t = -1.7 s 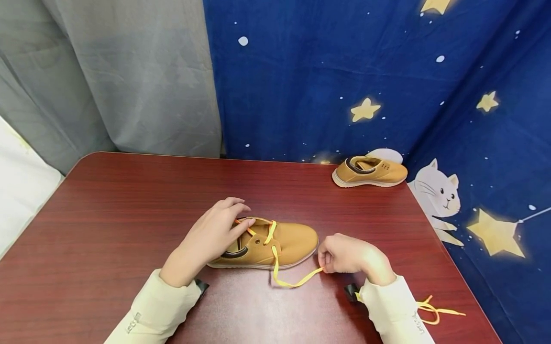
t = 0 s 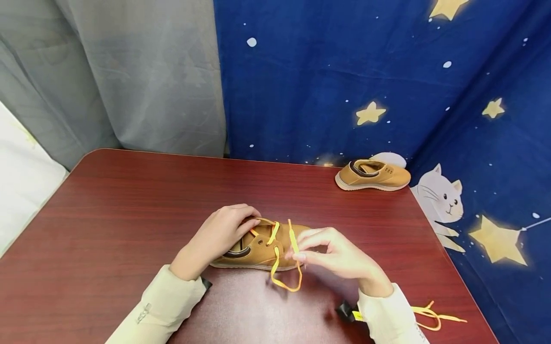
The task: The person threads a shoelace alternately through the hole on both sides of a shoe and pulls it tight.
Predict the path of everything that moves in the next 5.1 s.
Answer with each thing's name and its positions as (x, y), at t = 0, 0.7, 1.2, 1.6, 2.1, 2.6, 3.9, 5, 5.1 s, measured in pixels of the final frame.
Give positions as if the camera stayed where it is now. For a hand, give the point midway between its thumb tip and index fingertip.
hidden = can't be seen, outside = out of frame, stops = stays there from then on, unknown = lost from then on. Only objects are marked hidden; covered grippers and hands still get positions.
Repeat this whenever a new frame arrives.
yellow shoelace: (276, 253) (276, 253) (277, 251) (279, 249) (277, 248) (278, 247) (278, 244) stops
left hand: (255, 222) (258, 221) (259, 225) (259, 225) (258, 223) (258, 223) (253, 228) (249, 234) (247, 235)
right hand: (289, 260) (287, 234) (275, 210) (278, 211) (272, 208) (269, 204) (262, 216) (269, 227) (267, 227)

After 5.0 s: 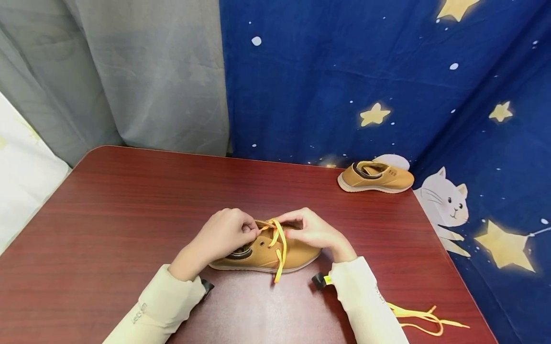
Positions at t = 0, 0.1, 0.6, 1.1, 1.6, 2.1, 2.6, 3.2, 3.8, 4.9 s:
yellow shoelace: (282, 244) (281, 244) (278, 235) (266, 228) (263, 231) (261, 232) (262, 232) (261, 232) (262, 230) (261, 227)
left hand: (250, 236) (249, 237) (224, 247) (190, 278) (173, 305) (151, 331) (189, 321) (207, 309) (219, 300) (255, 224)
right hand: (271, 228) (269, 229) (270, 228) (269, 228) (268, 228) (267, 228) (268, 228) (268, 227) (269, 228) (261, 247)

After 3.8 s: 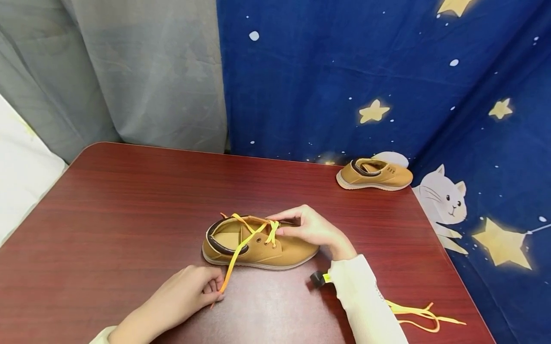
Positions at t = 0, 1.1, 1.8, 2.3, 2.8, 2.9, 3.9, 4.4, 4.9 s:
yellow shoelace: (260, 228) (258, 225) (260, 220) (261, 224) (262, 226) (261, 228) (259, 239) stops
left hand: (217, 298) (252, 222) (256, 230) (255, 235) (253, 238) (250, 243) (247, 246) (247, 246) (247, 238)
right hand: (267, 226) (259, 246) (260, 248) (261, 245) (255, 258) (255, 258) (250, 310) outside (257, 342)

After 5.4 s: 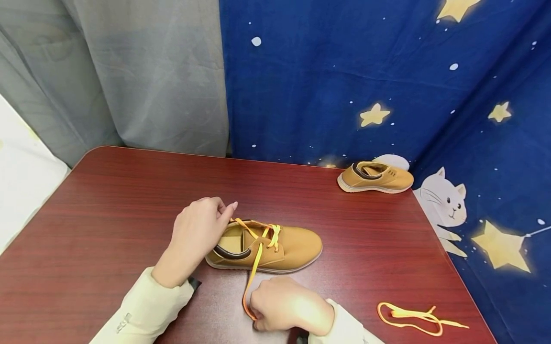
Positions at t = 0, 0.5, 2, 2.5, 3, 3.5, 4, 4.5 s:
tan leather shoe: (265, 247) (265, 247) (262, 248) (266, 238) (268, 227) stops
yellow shoelace: (263, 241) (263, 239) (262, 239) (265, 229) (264, 218) stops
left hand: (225, 214) (232, 223) (237, 200) (243, 202) (255, 198) (256, 211) stops
right hand: (257, 327) (248, 317) (260, 223) (263, 211) (265, 199) stops

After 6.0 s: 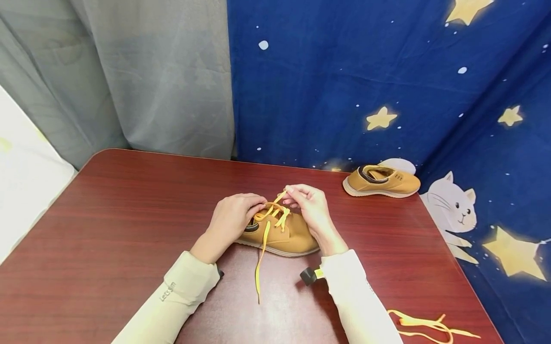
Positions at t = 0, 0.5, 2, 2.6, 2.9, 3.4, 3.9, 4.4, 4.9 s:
tan leather shoe: (275, 231) (276, 232) (276, 229) (283, 224) stops
tan leather shoe: (381, 183) (381, 183) (381, 183) (381, 183) (385, 180) (384, 180) (384, 181) (379, 191) (381, 199)
left hand: (261, 205) (261, 205) (256, 223) (285, 216) (315, 206) (341, 190) (346, 186) (355, 194) (359, 200)
right hand: (281, 189) (307, 176) (289, 233) (326, 214) (357, 185) (368, 178) (361, 183) (356, 195) (364, 197)

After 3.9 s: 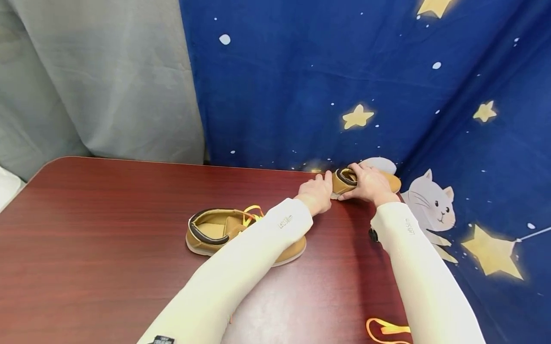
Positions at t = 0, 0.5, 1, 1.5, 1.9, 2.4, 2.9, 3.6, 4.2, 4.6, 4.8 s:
tan leather shoe: (236, 230) (236, 230) (236, 230) (236, 230) (236, 230) (236, 230) (236, 230) (233, 238) (233, 204) stops
tan leather shoe: (362, 183) (357, 193) (359, 201) (363, 219) (348, 256) (272, 314) outside (234, 286) (234, 244) (236, 246) (238, 247)
left hand: (324, 188) (334, 196) (338, 202) (337, 218) (309, 262) (218, 328) outside (190, 299) (199, 256) (228, 240) (227, 248)
right hand: (341, 184) (335, 197) (344, 199) (353, 219) (350, 252) (282, 309) (244, 333) (251, 282) (247, 243) (247, 241) (252, 241)

